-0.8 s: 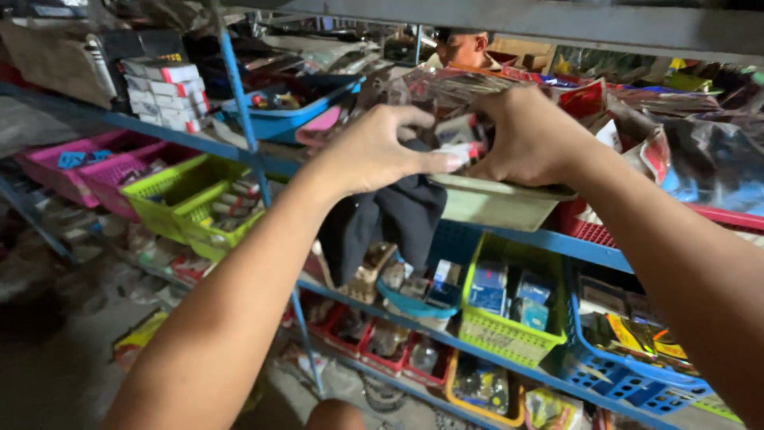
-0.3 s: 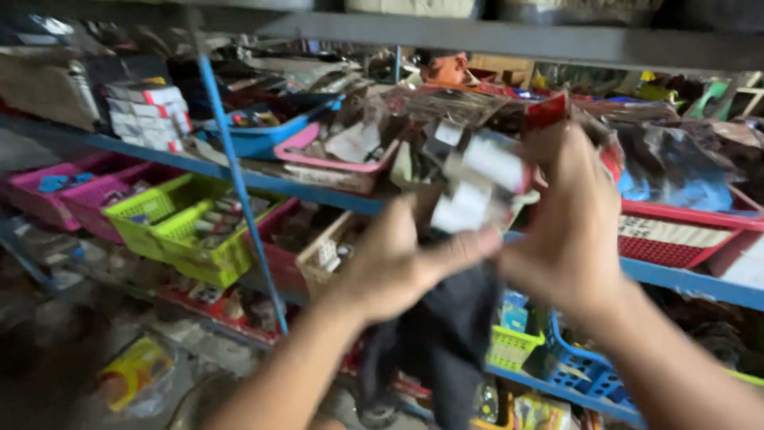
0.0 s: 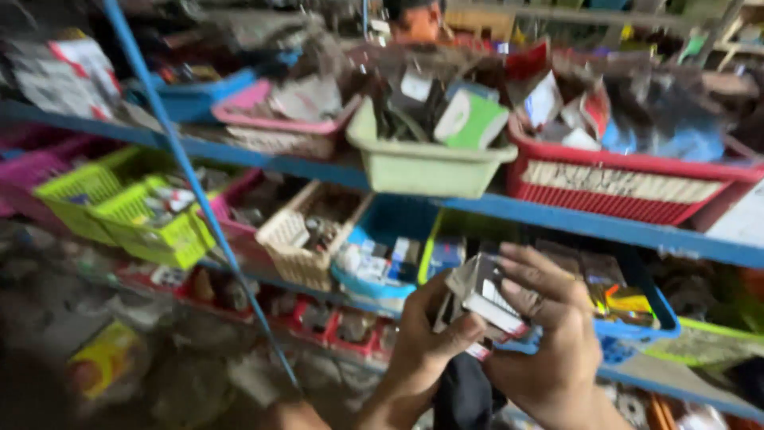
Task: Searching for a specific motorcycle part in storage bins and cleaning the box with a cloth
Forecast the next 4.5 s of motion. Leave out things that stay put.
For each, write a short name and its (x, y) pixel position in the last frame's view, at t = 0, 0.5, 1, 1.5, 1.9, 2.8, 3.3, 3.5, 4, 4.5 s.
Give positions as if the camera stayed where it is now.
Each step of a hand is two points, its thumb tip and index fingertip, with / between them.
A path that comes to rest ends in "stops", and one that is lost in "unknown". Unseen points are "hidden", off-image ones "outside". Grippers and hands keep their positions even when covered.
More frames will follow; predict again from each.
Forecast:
bunch of small white, red and black part boxes: (483, 301) (486, 351) (488, 391) (484, 391) (473, 406) (437, 369) (455, 394) (473, 391) (469, 387) (460, 379)
black cloth: (463, 392) (463, 426) outside outside outside (505, 428) (487, 390) (494, 421) (500, 397) (492, 401)
left hand: (478, 324)/(480, 288) (485, 359)/(487, 331) (483, 396)/(498, 378) (480, 401)/(491, 381) (475, 418)/(480, 397) (430, 368)/(438, 358) (461, 398)/(462, 368) (480, 408)/(486, 369) (482, 404)/(477, 368) (474, 392)/(472, 360)
right hand: (474, 309)/(511, 289) (485, 379)/(497, 325) outside/(477, 341) (481, 421)/(476, 363) outside/(480, 392) (514, 412)/(510, 395) (487, 408)/(501, 381) (502, 390)/(509, 383) (502, 390)/(507, 378) (486, 414)/(496, 383)

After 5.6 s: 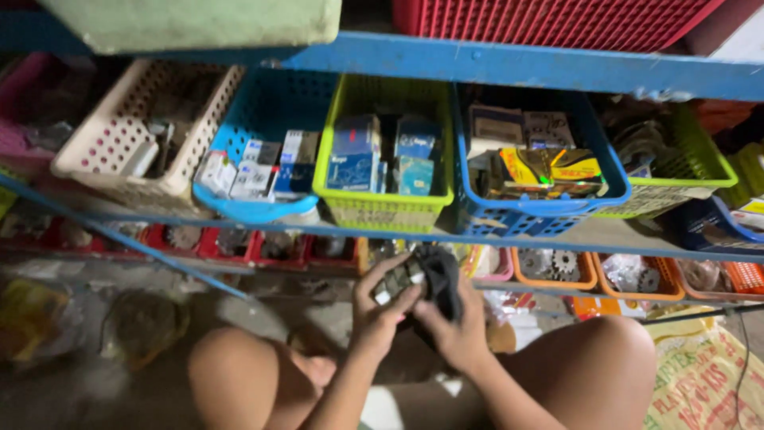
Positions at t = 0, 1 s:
bunch of small white, red and black part boxes: (400, 282) (414, 289)
right hand: (420, 308)/(434, 267) (439, 284)/(446, 283)

